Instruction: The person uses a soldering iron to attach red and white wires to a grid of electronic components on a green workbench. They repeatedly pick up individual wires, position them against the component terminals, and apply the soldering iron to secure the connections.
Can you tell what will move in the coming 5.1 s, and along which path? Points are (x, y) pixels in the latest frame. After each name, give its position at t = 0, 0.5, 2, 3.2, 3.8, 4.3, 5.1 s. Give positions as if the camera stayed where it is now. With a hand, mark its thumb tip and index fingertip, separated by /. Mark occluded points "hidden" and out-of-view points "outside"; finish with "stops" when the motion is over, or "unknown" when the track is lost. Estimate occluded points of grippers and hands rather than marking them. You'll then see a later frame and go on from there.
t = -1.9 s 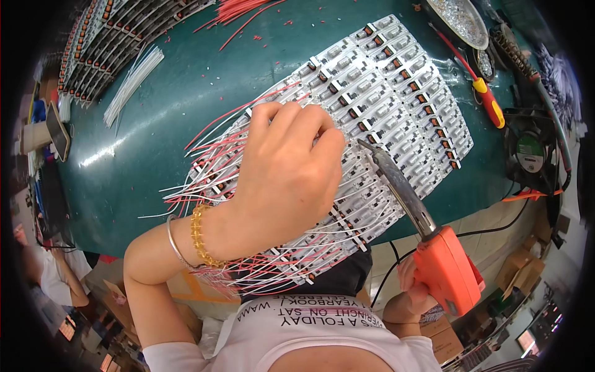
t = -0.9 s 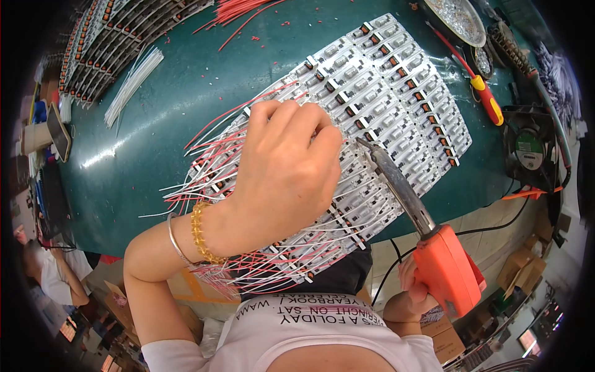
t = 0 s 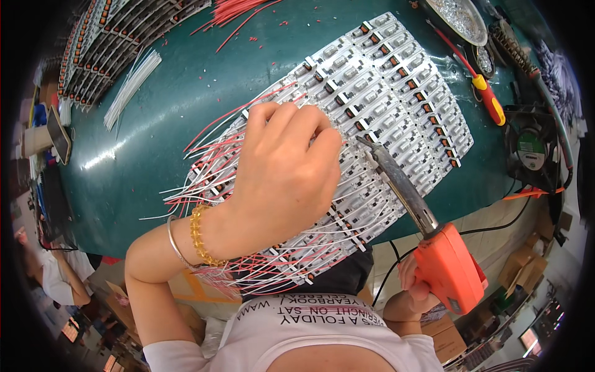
orange soldering gun: (438, 244) (432, 242) (465, 232) (456, 252) (438, 246) (444, 252) (438, 256)
small bunch of red wires: hidden hidden hidden (334, 162) (338, 161) (339, 160) (351, 169)
left hand: (324, 151)/(324, 156) (322, 153)/(324, 156) outside (323, 175)/(315, 179) (326, 173)/(316, 183) (325, 172)/(318, 180) (334, 179)/(330, 191)
right hand: (415, 296)/(404, 279) (402, 290)/(404, 264) (444, 285)/(442, 228) (432, 307)/(430, 244) (419, 296)/(405, 274) (425, 296)/(405, 279) (413, 302)/(408, 289)

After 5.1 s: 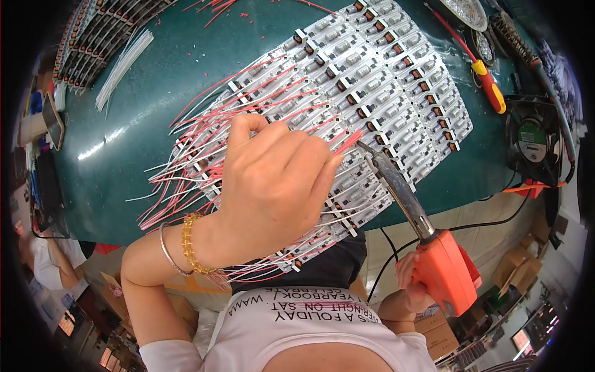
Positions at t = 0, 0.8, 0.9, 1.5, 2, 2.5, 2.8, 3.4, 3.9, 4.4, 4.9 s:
orange soldering gun: (434, 247) (450, 247) (449, 246) (436, 237) (435, 238) (443, 239) (455, 253) (434, 256) (436, 259) (509, 237) (539, 188)
small bunch of red wires: (343, 147) (332, 122) (338, 135) (332, 135) (332, 136) (334, 137) (354, 154) (348, 160) (351, 158) (354, 156) (360, 163)
left hand: (325, 158)/(320, 169) (310, 138)/(306, 146) (311, 146)/(308, 152) (312, 147)/(311, 151) (311, 150)/(307, 153) (313, 145)/(309, 149) (329, 163)/(324, 170) (331, 170)/(324, 182) unknown
right hand: (408, 295)/(402, 282) (418, 308)/(419, 244) (420, 306)/(422, 239) (419, 286)/(403, 272) (408, 287)/(399, 266) (411, 296)/(410, 251) (423, 311)/(425, 245) (413, 302)/(401, 286) (405, 303)/(400, 285) (457, 287)/(470, 238) (515, 240)/(507, 186)

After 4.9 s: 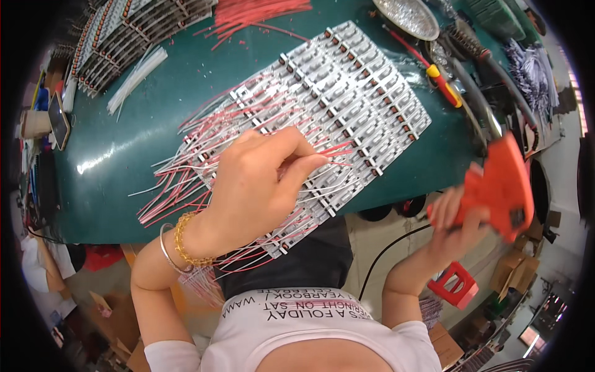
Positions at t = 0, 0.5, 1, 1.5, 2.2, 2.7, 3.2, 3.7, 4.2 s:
orange soldering gun: (498, 153) (423, 245) (419, 245) (435, 249) (416, 253) (429, 257) (416, 260) (428, 257) (426, 263)
small bunch of red wires: (327, 153) (328, 161) (327, 162) (339, 164) (336, 171) (340, 175) (344, 180) (342, 180) (352, 187)
left hand: (310, 163)/(305, 162) (312, 171)/(312, 173) (310, 172)/(311, 174) (314, 173)/(315, 177) (318, 179)/(319, 187) (320, 184)/(323, 187) (324, 189)/(325, 190) (324, 188)/(325, 188) (337, 193)/(336, 200)
right hand: (485, 203)/(469, 163) (415, 288)/(398, 274) (400, 287)/(393, 271) (417, 300)/(409, 241) (397, 291)/(393, 284) (411, 302)/(409, 252) (399, 292)/(394, 291) (412, 301)/(409, 253) (412, 305)/(403, 276)

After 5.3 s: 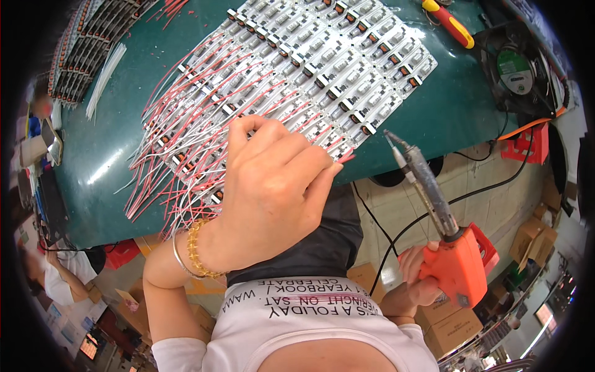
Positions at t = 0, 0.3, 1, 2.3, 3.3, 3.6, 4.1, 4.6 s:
orange soldering gun: (454, 245) (465, 218) (490, 105) (426, 43) (420, 53) (424, 67) (451, 66) (454, 77)
single red wire: hidden outside outside (275, 13) (289, 23) (290, 25) (266, 36) (246, 48)
left hand: (328, 168)/(323, 169) (324, 172)/(322, 169) (264, 4)/(250, 11) (269, 8)/(257, 11) (275, 13)/(266, 11) (276, 13)/(267, 11) outside outside
right hand: (428, 294)/(427, 237) (433, 276)/(431, 208) (469, 201)/(458, 116) (439, 103)/(424, 81) (439, 116)/(423, 95) (430, 136)/(430, 110) (459, 139)/(436, 93) (460, 150)/(438, 102)

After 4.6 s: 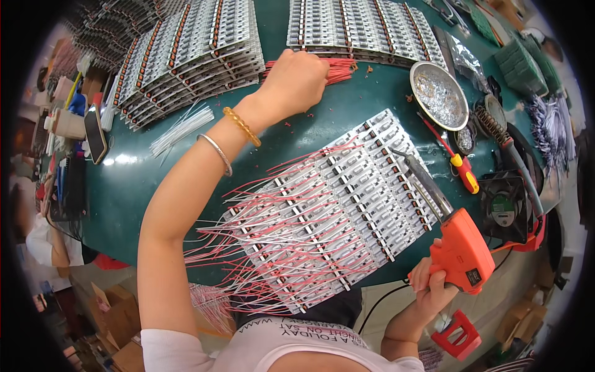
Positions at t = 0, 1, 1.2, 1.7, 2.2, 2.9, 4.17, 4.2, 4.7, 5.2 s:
orange soldering gun: (453, 223) (445, 216) (438, 212) (433, 212) (445, 219) (440, 223) (433, 219) (435, 220) (445, 229) (447, 238)
small bunch of red wires: hidden (339, 150) (341, 154) (343, 156) (351, 150) (350, 166) (352, 165) (351, 165) (351, 166) (358, 170)
left hand: (321, 80)/(317, 75) (342, 157)/(333, 155) (343, 160)/(332, 158) (344, 160)/(332, 158) (342, 153)/(336, 151) (354, 166)/(343, 166) (352, 167)/(342, 167) (352, 167)/(342, 167) (353, 166)/(344, 165) (358, 177)/(354, 171)
right hand: (441, 274)/(438, 235) (442, 274)/(437, 233) (438, 268)/(433, 233) (427, 266)/(429, 240) (435, 274)/(437, 237) (433, 277)/(434, 244) (414, 271)/(426, 247) (416, 272)/(428, 248) (435, 280)/(435, 243) (438, 290)/(438, 248)

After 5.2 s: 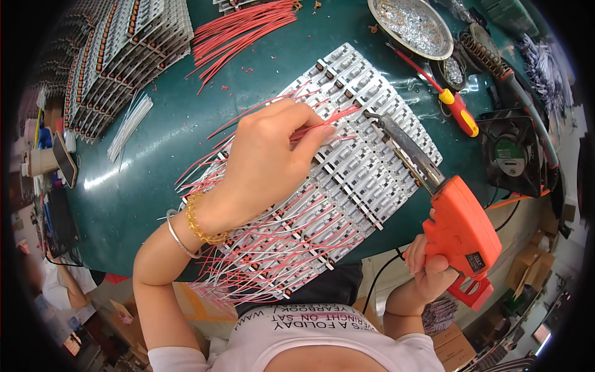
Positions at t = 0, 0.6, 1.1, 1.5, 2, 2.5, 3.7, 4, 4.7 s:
orange soldering gun: (447, 194) (437, 190) (439, 191) (451, 203) (435, 205) (439, 207) (451, 219) (457, 224) (431, 219)
small bunch of red wires: (321, 123) (317, 124) (319, 121) (320, 117) (329, 136) (330, 136) (316, 104) (346, 145) (338, 149)
right hand: (441, 263)/(438, 206) (429, 257)/(432, 214) (426, 258)/(432, 215) (441, 268)/(437, 215) (422, 268)/(426, 225) (428, 270)/(429, 221) (437, 278)/(430, 224) (442, 283)/(432, 229) (402, 277)/(416, 242)

